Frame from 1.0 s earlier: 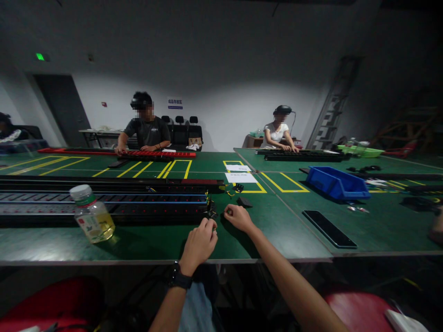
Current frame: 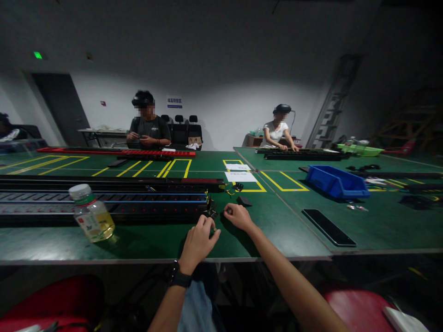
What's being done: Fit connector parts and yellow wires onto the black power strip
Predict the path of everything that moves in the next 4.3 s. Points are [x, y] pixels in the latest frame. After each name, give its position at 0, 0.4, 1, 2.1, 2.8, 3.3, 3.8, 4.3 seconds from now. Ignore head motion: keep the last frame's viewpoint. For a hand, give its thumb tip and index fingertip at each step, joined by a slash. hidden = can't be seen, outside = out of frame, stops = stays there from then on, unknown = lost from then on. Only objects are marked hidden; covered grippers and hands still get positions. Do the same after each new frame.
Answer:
left hand: [216, 230]/[213, 230] [216, 231]/[213, 230] [217, 231]/[214, 231] [214, 232]/[215, 230] [212, 231]/[216, 227] [212, 231]/[217, 228] [200, 188]/[201, 185] [203, 189]/[203, 188]
right hand: [226, 213]/[224, 214] [226, 213]/[225, 215] [226, 213]/[224, 214] [226, 213]/[225, 214] [226, 213]/[224, 214] [226, 213]/[224, 214] [217, 193]/[211, 191] [215, 194]/[207, 190]

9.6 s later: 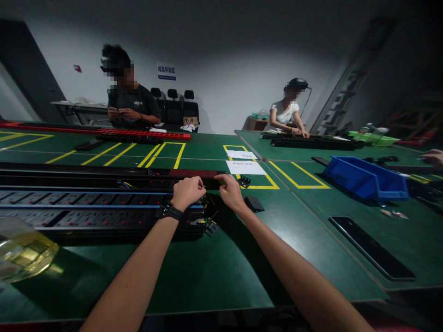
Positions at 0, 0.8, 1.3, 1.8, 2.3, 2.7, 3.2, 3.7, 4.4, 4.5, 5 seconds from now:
black plastic end cap: [254, 204] [254, 203] [249, 201] [241, 202] [234, 199] [225, 195] [220, 194] [216, 197] [213, 189] stops
right hand: [223, 188]/[214, 179] [252, 197]/[258, 207] [249, 195]/[255, 201] [243, 199]/[248, 199] [237, 194]/[237, 190] [233, 197]/[227, 186] [229, 199]/[224, 185] [222, 198]/[219, 189] [216, 194]/[212, 182] stops

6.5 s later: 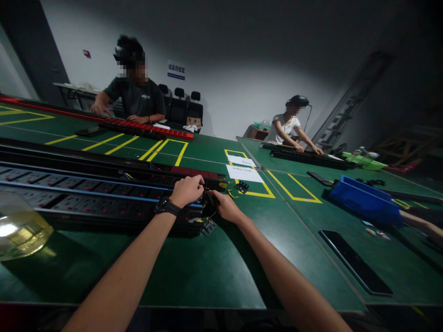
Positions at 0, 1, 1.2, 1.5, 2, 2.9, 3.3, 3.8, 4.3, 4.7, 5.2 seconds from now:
black connector block with yellow wires: [242, 187] [241, 186] [239, 187] [241, 186] [241, 186] [235, 182] [242, 184] [239, 181] [235, 183] [234, 183] [233, 186]
right hand: [218, 203]/[205, 197] [238, 189]/[235, 184] [234, 189]/[232, 188] [230, 196]/[227, 194] [231, 192]/[228, 192] [232, 183]/[230, 183] [245, 185]/[242, 180] [239, 187]/[240, 177] [236, 187]/[233, 179] [232, 185]/[231, 182] [231, 188]/[230, 184]

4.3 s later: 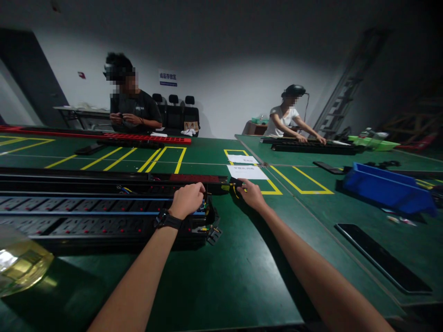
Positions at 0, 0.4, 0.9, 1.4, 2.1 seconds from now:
right hand: [239, 188]/[236, 180] [235, 186]/[234, 183] [235, 189]/[233, 185] [249, 180]/[250, 176] [248, 188]/[250, 190]

